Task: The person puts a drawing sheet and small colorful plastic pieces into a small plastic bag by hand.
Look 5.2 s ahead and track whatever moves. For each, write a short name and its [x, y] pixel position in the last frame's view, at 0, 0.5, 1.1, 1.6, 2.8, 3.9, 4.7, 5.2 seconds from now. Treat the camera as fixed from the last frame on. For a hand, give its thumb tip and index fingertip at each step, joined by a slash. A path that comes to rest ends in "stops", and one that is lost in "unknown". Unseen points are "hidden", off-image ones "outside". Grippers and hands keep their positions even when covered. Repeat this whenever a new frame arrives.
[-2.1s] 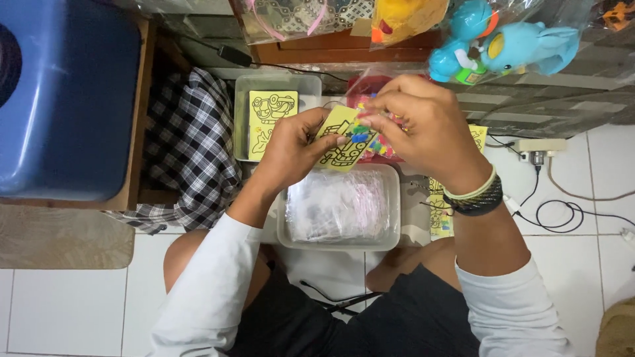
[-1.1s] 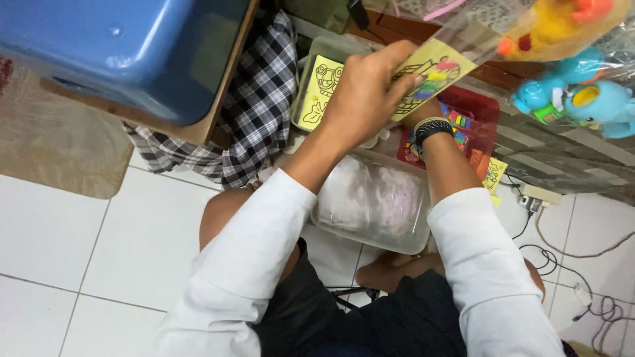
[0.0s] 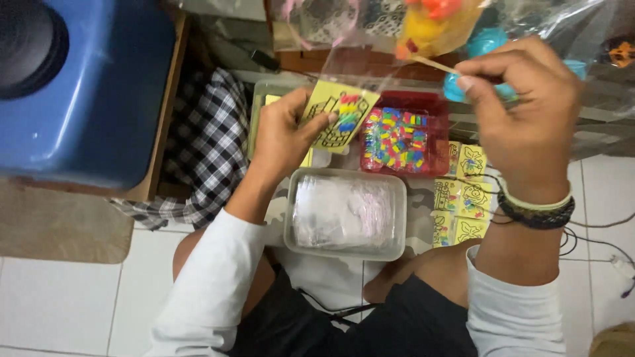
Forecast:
clear bag with yellow tank drawing sheet and colorful pieces: [341, 111] [364, 140] [373, 147] [367, 136] [370, 137] [358, 134] [366, 134] [354, 125]
thin wooden stick: [435, 64] [403, 115] hidden hidden hidden hidden hidden hidden
left hand: [329, 119]/[328, 102] [355, 144]/[351, 134] [364, 147]/[364, 141] [361, 133]/[358, 136] [363, 132]/[367, 125] [344, 107]/[350, 104] [359, 136]/[357, 87] [345, 116]/[348, 91]
right hand: [462, 82]/[462, 69] [431, 109]/[425, 108] [396, 123]/[387, 118] [386, 123]/[383, 105] [394, 112]/[393, 110] [377, 113]/[375, 112] [401, 92]/[384, 109] [379, 108]/[387, 68]

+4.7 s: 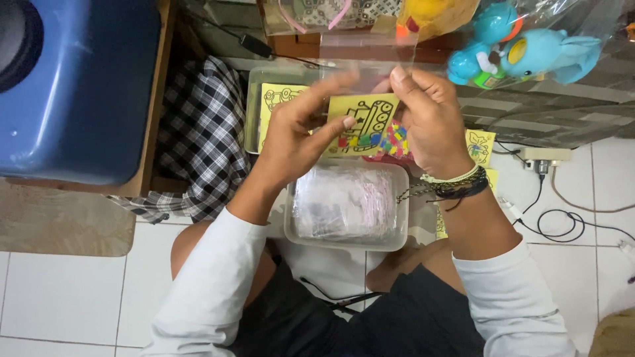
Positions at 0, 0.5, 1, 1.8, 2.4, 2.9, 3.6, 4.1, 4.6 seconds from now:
clear bag with yellow tank drawing sheet and colorful pieces: [361, 120] [341, 115] [327, 123] [358, 123] [422, 110] [556, 135] [479, 133] [475, 141] [475, 141]
left hand: [354, 122]/[350, 69] [339, 101]/[341, 73] [328, 107]/[332, 84] [337, 108]/[330, 113] [370, 101]/[370, 97] [327, 169]/[328, 153] [311, 191]/[320, 171] [318, 190]/[323, 172] [326, 175]/[336, 160]
right hand: [399, 73]/[381, 93] [375, 92]/[382, 46] [365, 99]/[367, 76] [385, 97]/[392, 101] [425, 110]/[432, 97] [526, 146]/[540, 153] [484, 139]/[495, 147] [493, 138]/[492, 137] [486, 86]/[491, 86]

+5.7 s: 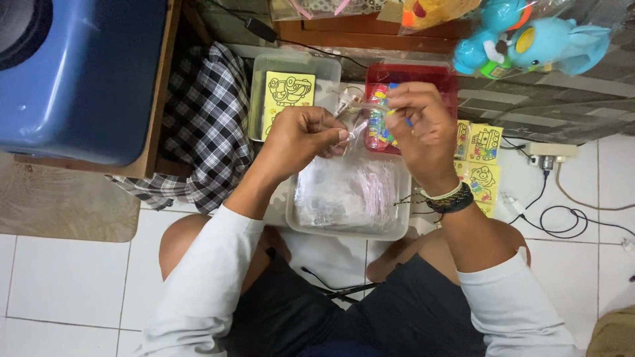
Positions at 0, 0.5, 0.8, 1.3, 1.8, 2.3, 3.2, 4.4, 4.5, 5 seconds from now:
small clear plastic bag: [357, 117] [357, 125] [340, 116] [258, 59] [244, 70] [271, 53] [353, 108] [358, 95] [354, 95] [354, 104]
yellow fish drawing sheet: [272, 121] [272, 121] [272, 121] [272, 121] [292, 134] [374, 14] [431, 14] [363, 97] [355, 102] [345, 121]
left hand: [343, 137]/[345, 131] [349, 140]/[346, 135] [326, 123]/[327, 111] [253, 83]/[245, 77] [238, 81]/[232, 72] [272, 78]/[268, 74] [359, 115]/[359, 107] [355, 109]/[352, 109] [353, 106]/[352, 105] [352, 112]/[357, 85]
right hand: [384, 115]/[387, 100] [346, 141]/[358, 108] [362, 115]/[363, 113] [309, 126]/[310, 108] [312, 117]/[303, 109] [407, 55]/outside [416, 59]/outside [393, 85]/[392, 64] [381, 99]/[382, 73] [380, 88]/[379, 87]

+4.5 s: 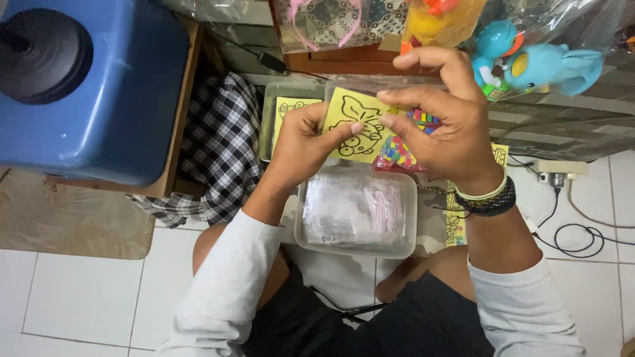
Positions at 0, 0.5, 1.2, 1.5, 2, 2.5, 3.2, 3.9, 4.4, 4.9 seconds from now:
small clear plastic bag: [357, 119] [357, 127] [341, 107] [342, 105] [336, 98] [331, 97] [369, 119] [358, 119] [363, 126] [368, 138]
yellow fish drawing sheet: [358, 126] [343, 141] [339, 116] [326, 115] [306, 113] [310, 116] [367, 132] [346, 133] [353, 135] [360, 144]
strip of colorful plastic pieces: hidden hidden hidden hidden [397, 126] [404, 100] [406, 110] [401, 104] [403, 104] [381, 129]
left hand: [356, 129]/[355, 127] [356, 134]/[360, 110] [331, 119]/[334, 103] [329, 118]/[331, 102] [321, 115]/[324, 95] [325, 113]/[323, 102] [353, 137]/[348, 128] [344, 138]/[342, 125] [349, 139]/[349, 119] [359, 153]/[360, 139]
right hand: [381, 122]/[382, 100] [380, 112]/[380, 110] [417, 120]/[414, 115] [382, 141]/[392, 128] [394, 134]/[392, 134] [423, 107]/[419, 104] [392, 138]/[390, 132] [407, 101]/[406, 101] [411, 98]/[413, 96] [393, 117]/[387, 109]

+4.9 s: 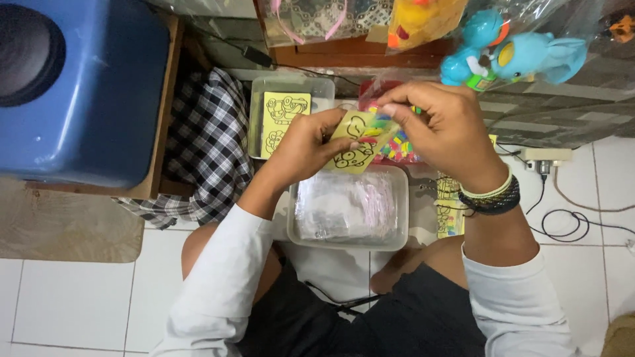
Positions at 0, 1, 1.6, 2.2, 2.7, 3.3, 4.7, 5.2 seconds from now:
small clear plastic bag: [363, 133] [310, 90] [302, 84] [314, 85] [316, 86] [317, 90] [357, 121] [372, 102]
yellow fish drawing sheet: [358, 142] [308, 102] [300, 95] [312, 96] [314, 97] [314, 102] [352, 135] [367, 109]
strip of colorful plastic pieces: [377, 124] [312, 103] [305, 99] [315, 101] [318, 99] [320, 104] [361, 145] [373, 129]
left hand: [354, 148]/[355, 134] [297, 108]/[293, 87] [291, 101]/[285, 79] [303, 100]/[298, 85] [302, 100]/[300, 83] [304, 105]/[304, 85] [347, 134]/[349, 120] [343, 136]/[347, 125]
right hand: [389, 111]/[383, 104] [353, 112]/[363, 103] [357, 114]/[357, 104] [355, 112]/[357, 108] [349, 110]/[350, 101] [383, 76]/[388, 70] [385, 101]/[381, 86] [405, 83]/[413, 74]

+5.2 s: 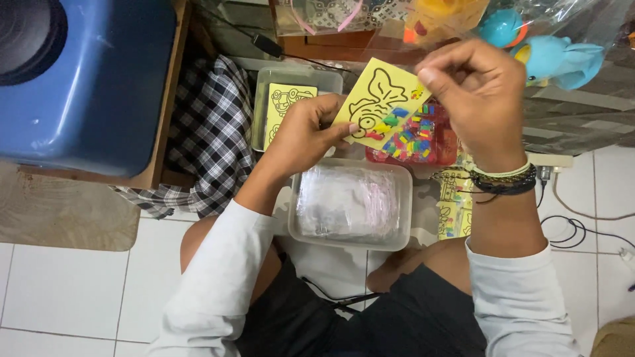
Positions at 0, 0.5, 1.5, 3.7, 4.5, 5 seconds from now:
small clear plastic bag: [388, 96] [373, 110] [362, 114] hidden [474, 183] [474, 183]
yellow fish drawing sheet: [382, 103] [369, 120] [357, 126] hidden [474, 183] [474, 183]
strip of colorful plastic pieces: [387, 124] [383, 134] [368, 139] hidden [481, 189] [481, 189]
left hand: [356, 130]/[360, 119] [355, 116]/[357, 97] [343, 109]/[351, 77] [325, 178]/[330, 162] [317, 195]/[326, 168] [326, 198]/[332, 187]
right hand: [424, 77]/[434, 68] [403, 93]/[408, 85] [397, 83]/[386, 95] unknown

